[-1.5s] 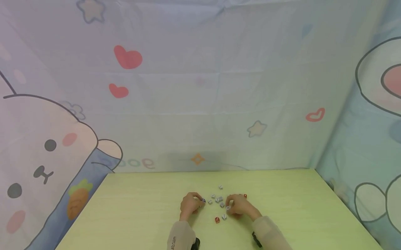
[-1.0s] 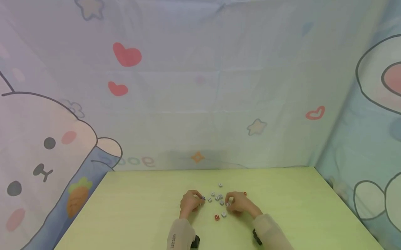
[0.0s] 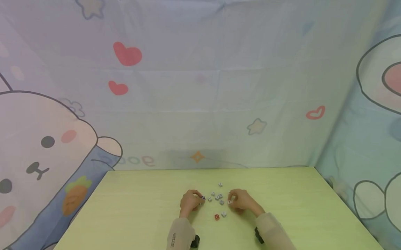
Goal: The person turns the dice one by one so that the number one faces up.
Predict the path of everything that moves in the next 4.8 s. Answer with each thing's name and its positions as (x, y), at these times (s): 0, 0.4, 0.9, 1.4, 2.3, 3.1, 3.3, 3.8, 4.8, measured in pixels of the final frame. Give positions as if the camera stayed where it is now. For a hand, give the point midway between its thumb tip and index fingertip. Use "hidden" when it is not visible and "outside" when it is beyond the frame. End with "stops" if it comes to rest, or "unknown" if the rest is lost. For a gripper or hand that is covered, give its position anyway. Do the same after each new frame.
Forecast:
white die: (230, 202) (227, 191) (225, 193) (224, 193) hidden hidden hidden hidden hidden
right hand: (226, 198) (224, 188) (221, 189) (221, 189) (219, 195) stops

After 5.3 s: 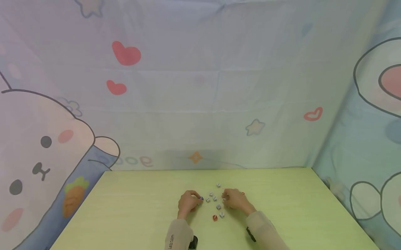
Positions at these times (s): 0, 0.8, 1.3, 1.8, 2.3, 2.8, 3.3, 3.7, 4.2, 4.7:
right hand: (220, 195) (217, 191) (215, 190) (215, 190) (213, 191) (214, 195) (215, 196) (215, 195) (217, 196) (217, 198)

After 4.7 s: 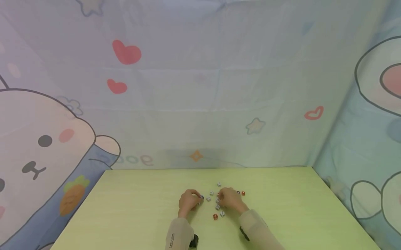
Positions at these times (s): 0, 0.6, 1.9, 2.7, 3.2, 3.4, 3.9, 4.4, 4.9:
white die: (218, 201) (220, 200) (243, 198) (243, 198) hidden hidden hidden hidden hidden
white die: (219, 184) (219, 184) (219, 184) (219, 184) (219, 184) (219, 184) (218, 184) (220, 184) (227, 192)
right hand: (217, 197) (218, 197) (239, 194) (224, 179) (217, 178) (215, 179) (215, 182) (216, 181) (224, 188)

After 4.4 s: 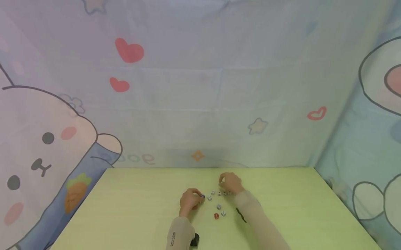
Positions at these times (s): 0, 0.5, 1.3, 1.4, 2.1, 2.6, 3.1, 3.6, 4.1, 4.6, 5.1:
white die: (221, 183) (228, 191) (234, 201) (234, 201) (234, 201) (236, 201) (241, 195) (240, 196) hidden hidden hidden
right hand: (218, 180) (225, 187) (230, 197) (230, 197) (231, 197) (234, 196) (237, 192) (237, 192) (232, 191) (220, 206) (222, 208)

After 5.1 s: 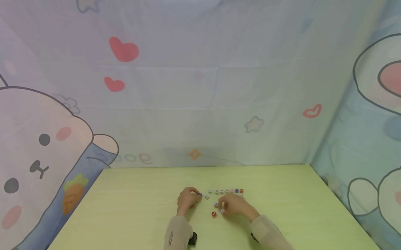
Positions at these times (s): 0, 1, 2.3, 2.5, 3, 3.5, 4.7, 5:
white die: (222, 210) (224, 208) (225, 210) (226, 210) (227, 209) (226, 207) (236, 193) (234, 192)
right hand: (219, 206) (221, 204) (223, 203) (222, 202) (223, 201) (225, 203) (232, 190) (231, 189)

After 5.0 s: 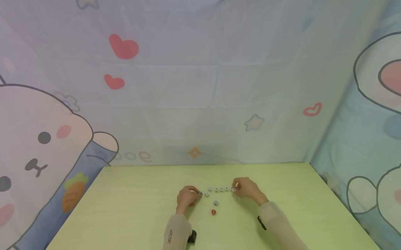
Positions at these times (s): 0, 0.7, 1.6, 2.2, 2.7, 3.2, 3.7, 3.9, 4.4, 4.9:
right hand: (230, 187) (227, 190) (226, 188) (229, 189) (238, 187) (238, 190) stops

